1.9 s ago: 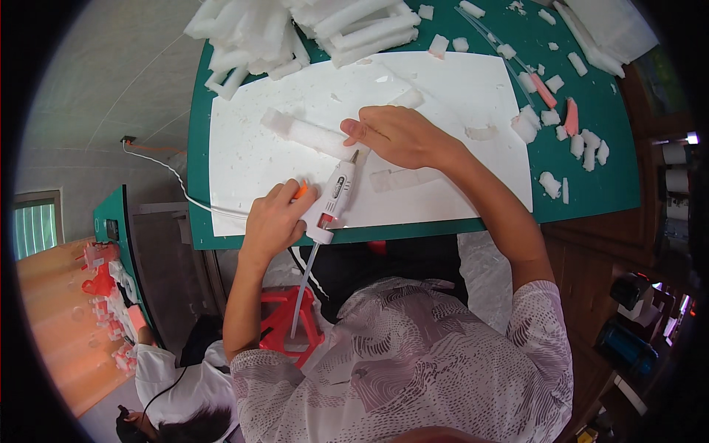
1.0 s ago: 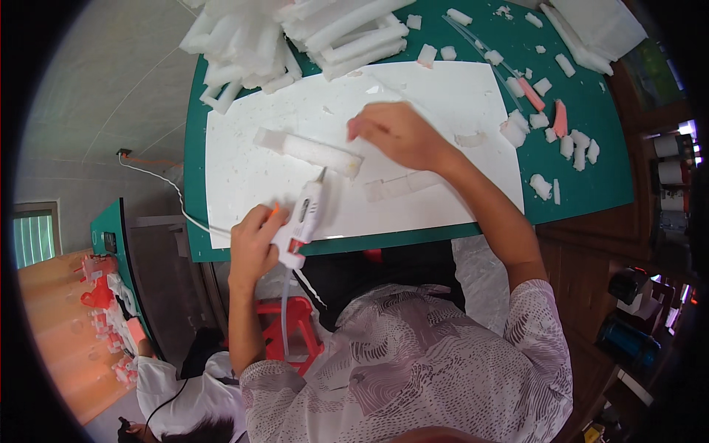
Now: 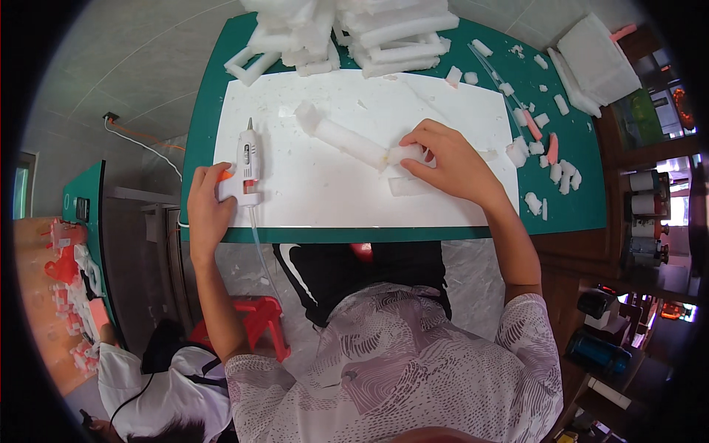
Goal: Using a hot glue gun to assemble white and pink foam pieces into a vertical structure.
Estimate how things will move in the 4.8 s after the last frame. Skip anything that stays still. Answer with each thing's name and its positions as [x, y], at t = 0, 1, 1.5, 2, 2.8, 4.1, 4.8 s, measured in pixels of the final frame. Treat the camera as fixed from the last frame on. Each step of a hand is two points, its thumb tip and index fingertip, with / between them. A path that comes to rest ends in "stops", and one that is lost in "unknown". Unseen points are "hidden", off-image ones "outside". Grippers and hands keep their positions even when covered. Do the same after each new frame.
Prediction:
long white foam strip with end block: [345, 140] [345, 138] [344, 143] [334, 150] [330, 152] [331, 152] [345, 152]
small white foam block: [404, 154] [394, 152] [397, 141] [394, 139] stops
left hand: [222, 198]/[226, 165] [229, 189]/[234, 156] [302, 165]/[301, 140] [360, 177]/[364, 149] [357, 178]/[366, 151] [355, 178]/[362, 151] [229, 202]/[223, 184]
right hand: [407, 161]/[407, 146] [392, 163]/[390, 140] [394, 153]/[387, 116] [391, 153]/[377, 114] [390, 154]/[374, 120] [466, 158]/[465, 135] [449, 150]/[441, 128]

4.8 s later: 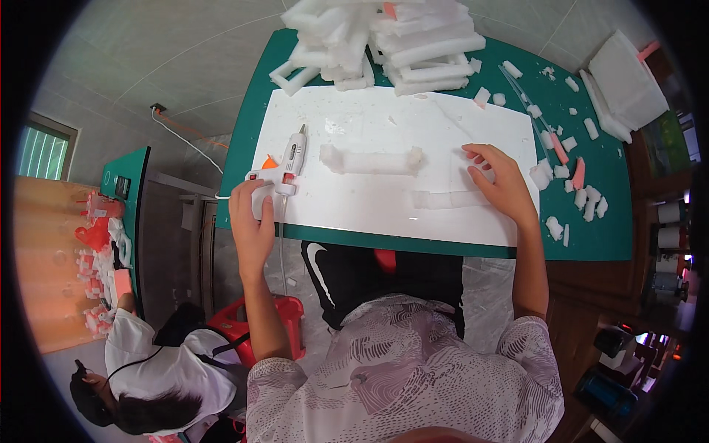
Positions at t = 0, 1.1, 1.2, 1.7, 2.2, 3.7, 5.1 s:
white hot glue gun: [291, 162] [251, 171] [242, 169] [352, 140] [361, 149] stops
left hand: [263, 198]/[259, 181] [245, 192]/[242, 170] [241, 198]/[237, 171] [334, 157]/[316, 173] [348, 166]/[330, 187] [350, 166]/[333, 192] [352, 168]/[335, 193]
right hand: [473, 169]/[466, 147] [449, 166]/[445, 144] [435, 171]/[433, 144] [404, 172]/[408, 150] stops

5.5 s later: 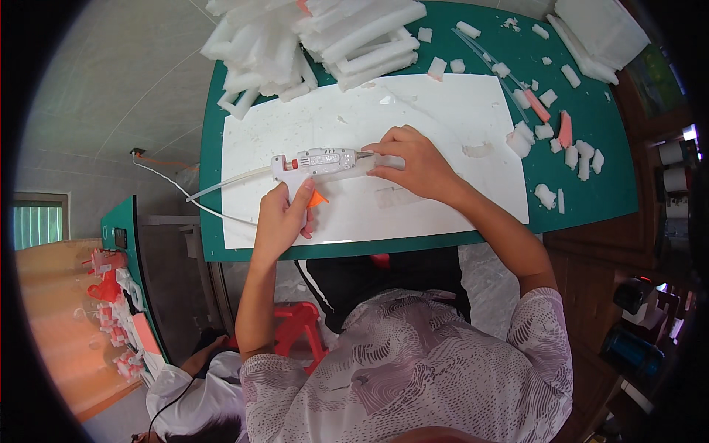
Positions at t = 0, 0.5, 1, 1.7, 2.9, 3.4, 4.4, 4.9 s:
white hot glue gun: [314, 163] [315, 163] [315, 163] [315, 163] [317, 167] [314, 171] [238, 195] [248, 219]
long white foam strip with end block: hidden [341, 175] [340, 175] [340, 175] hidden [350, 159] [333, 171] [333, 171]

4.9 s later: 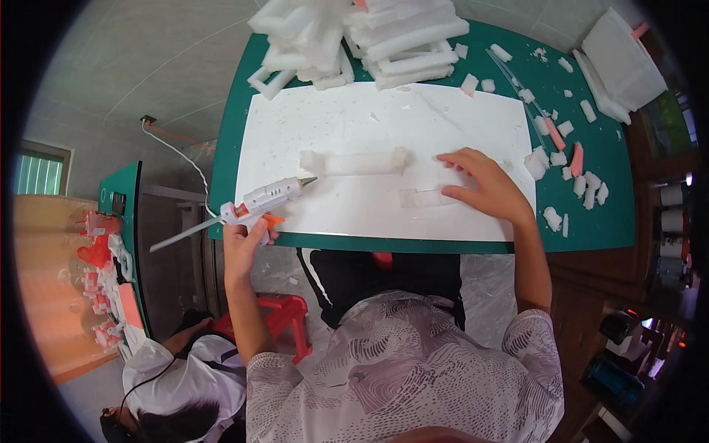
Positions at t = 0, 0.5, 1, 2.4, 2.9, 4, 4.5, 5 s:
white hot glue gun: [264, 200] [257, 187] [262, 183] [340, 169] [263, 185] [259, 196] [266, 193] [279, 179]
long white foam strip: [432, 198] [432, 198] [432, 198] [442, 202] [438, 168] [334, 134] [335, 148] [329, 167]
left hand: [260, 215]/[263, 203] [257, 205]/[261, 195] [261, 202]/[264, 198] [336, 192]/[333, 177] [261, 206]/[266, 190] [259, 216]/[263, 203] [267, 212]/[267, 199] [262, 202]/[259, 179]
right hand: [446, 191]/[439, 160] [454, 207]/[450, 176] [454, 209]/[450, 180] [450, 210]/[446, 190] [456, 184]/[444, 156] [395, 138]/[384, 116] [392, 140]/[380, 121] [393, 150]/[380, 133]

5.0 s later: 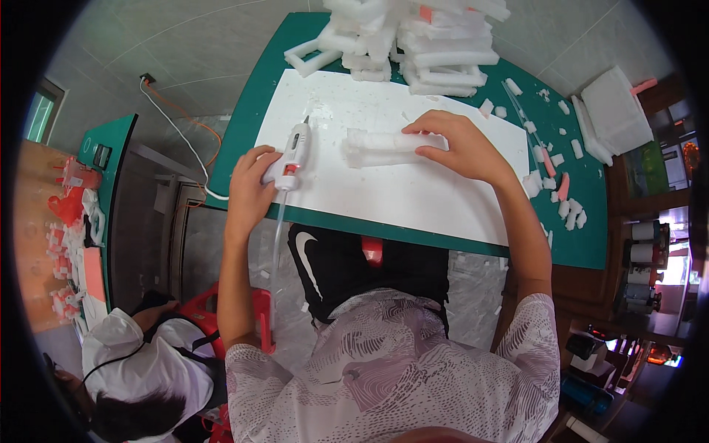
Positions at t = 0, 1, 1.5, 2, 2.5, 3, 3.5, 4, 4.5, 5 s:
white hot glue gun: [292, 158] [306, 141] stops
left hand: [273, 178]/[275, 153] [351, 162]/[344, 123] [351, 162]/[352, 140] [349, 163]/[350, 140] [349, 162]/[351, 140] [349, 162]/[350, 144] stops
right hand: [420, 148]/[411, 131] [417, 151]/[406, 137] [436, 153]/[423, 126] [436, 152]/[428, 133] [435, 148]/[428, 129] [433, 138]/[423, 128] [428, 138]/[420, 133] [426, 139]/[419, 138] stops

